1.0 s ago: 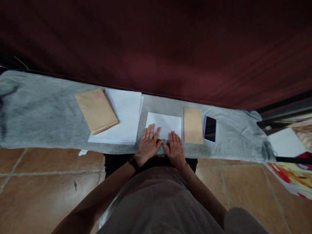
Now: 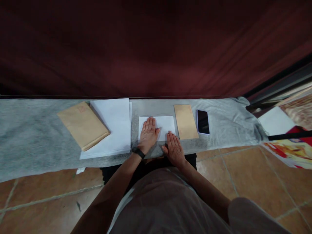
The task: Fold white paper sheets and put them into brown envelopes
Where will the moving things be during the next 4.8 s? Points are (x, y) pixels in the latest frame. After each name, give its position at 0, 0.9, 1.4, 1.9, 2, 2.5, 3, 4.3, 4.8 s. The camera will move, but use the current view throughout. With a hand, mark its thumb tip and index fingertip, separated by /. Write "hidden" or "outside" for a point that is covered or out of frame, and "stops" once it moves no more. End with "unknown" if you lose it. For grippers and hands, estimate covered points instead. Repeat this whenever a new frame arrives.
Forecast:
folded white paper sheet: (157, 129) (157, 129) (157, 129) (157, 128) (157, 128) (156, 127) (157, 117) (149, 131) (154, 135)
left hand: (158, 129)/(154, 120) (157, 135)/(156, 125) (153, 132)/(147, 122) (153, 133)/(147, 123) (153, 133)/(147, 123) (154, 135)/(150, 124) (165, 135)/(150, 117) (144, 135)/(134, 125) (143, 149)/(151, 145)
right hand: (162, 147)/(167, 134) (156, 127)/(156, 119) (163, 127)/(168, 119) (171, 132)/(175, 125) (172, 132)/(175, 126) (169, 130)/(169, 132) (161, 125)/(157, 121) (159, 143)/(153, 141) (166, 149)/(160, 143)

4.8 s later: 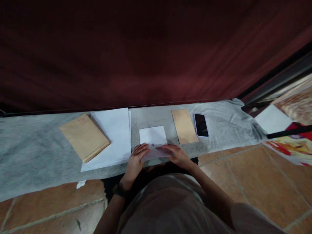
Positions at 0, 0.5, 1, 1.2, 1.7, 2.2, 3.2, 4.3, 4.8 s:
folded white paper sheet: (154, 142) (153, 138) stops
left hand: (144, 156)/(151, 152) (145, 146)/(145, 147) (143, 139)/(141, 141) (143, 139)/(141, 139) (143, 139)/(140, 139) (158, 144)/(155, 135) (152, 143)/(147, 134) (150, 139)/(146, 130) (155, 143)/(156, 133)
right hand: (166, 155)/(160, 149) (165, 142)/(165, 137) (163, 136)/(165, 129) (163, 135)/(164, 130) (157, 143)/(155, 136) (158, 144)/(155, 135) (163, 140)/(162, 131) (166, 138)/(165, 130) (153, 140)/(151, 131)

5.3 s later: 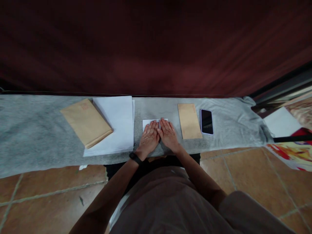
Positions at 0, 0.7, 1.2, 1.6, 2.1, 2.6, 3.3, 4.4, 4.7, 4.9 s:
folded white paper sheet: (156, 128) (156, 128) (156, 128) (156, 128) (156, 128) (156, 127) (156, 121) (158, 129) stops
left hand: (158, 134)/(158, 124) (152, 132)/(147, 122) (152, 132)/(147, 122) (157, 138)/(156, 128) (153, 141)/(151, 131) (145, 141)/(152, 134) (150, 131)/(139, 120) (157, 134)/(157, 125) (161, 139)/(157, 128) (158, 140)/(153, 129)
right hand: (159, 131)/(159, 122) (164, 131)/(168, 121) (161, 140)/(165, 129) (164, 140)/(168, 129) (164, 140)/(168, 129) (164, 139)/(168, 129) (162, 129)/(157, 129) (158, 136)/(157, 127) (161, 134)/(161, 124) (164, 132)/(165, 122)

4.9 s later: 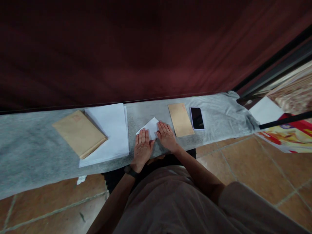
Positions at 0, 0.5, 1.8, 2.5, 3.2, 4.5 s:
left hand: (153, 141)/(147, 131) (147, 147)/(151, 139) (146, 140)/(141, 130) (152, 144)/(148, 133) (148, 145)/(143, 135) (146, 137)/(147, 137)
right hand: (158, 133)/(158, 124) (160, 132)/(160, 123) (159, 131)/(159, 122) (160, 131)/(161, 122) (156, 141)/(156, 131) (161, 134)/(160, 127)

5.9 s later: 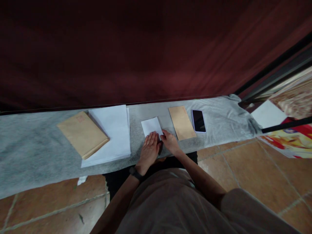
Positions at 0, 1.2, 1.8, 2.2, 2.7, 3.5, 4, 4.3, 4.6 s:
folded white paper sheet: (152, 129) (153, 130) (153, 131) (153, 130) (153, 136) stops
left hand: (158, 144)/(158, 135) (155, 133)/(152, 124) (159, 144)/(160, 134) (159, 147)/(159, 136) (144, 136)/(138, 127) (143, 140)/(144, 131) (156, 147)/(156, 136) (159, 150)/(159, 138) (158, 150)/(160, 139)
right hand: (162, 136)/(160, 131) (162, 136)/(160, 132) (162, 136)/(160, 131) (163, 136)/(159, 134) (166, 130)/(161, 130) (154, 149)/(153, 139) (158, 150)/(156, 139) (161, 150)/(160, 139) (162, 149)/(162, 139)

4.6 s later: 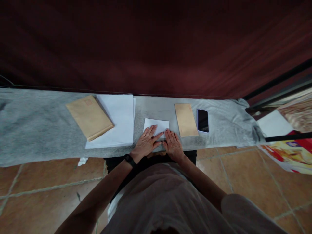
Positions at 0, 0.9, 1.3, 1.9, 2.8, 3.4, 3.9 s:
folded white paper sheet: (156, 129) (156, 128) (157, 128) (157, 127) (153, 119) (156, 126) (156, 127)
left hand: (160, 143)/(163, 133) (154, 137)/(155, 127) (156, 129)/(154, 119) (153, 128)/(149, 118) (148, 128)/(151, 123) (154, 133)/(152, 124) (154, 137)/(156, 127)
right hand: (164, 143)/(165, 132) (159, 136)/(158, 127) (160, 132)/(162, 123) (163, 126)/(163, 119) (169, 118)/(162, 116) (167, 123)/(165, 117) (158, 137)/(157, 128)

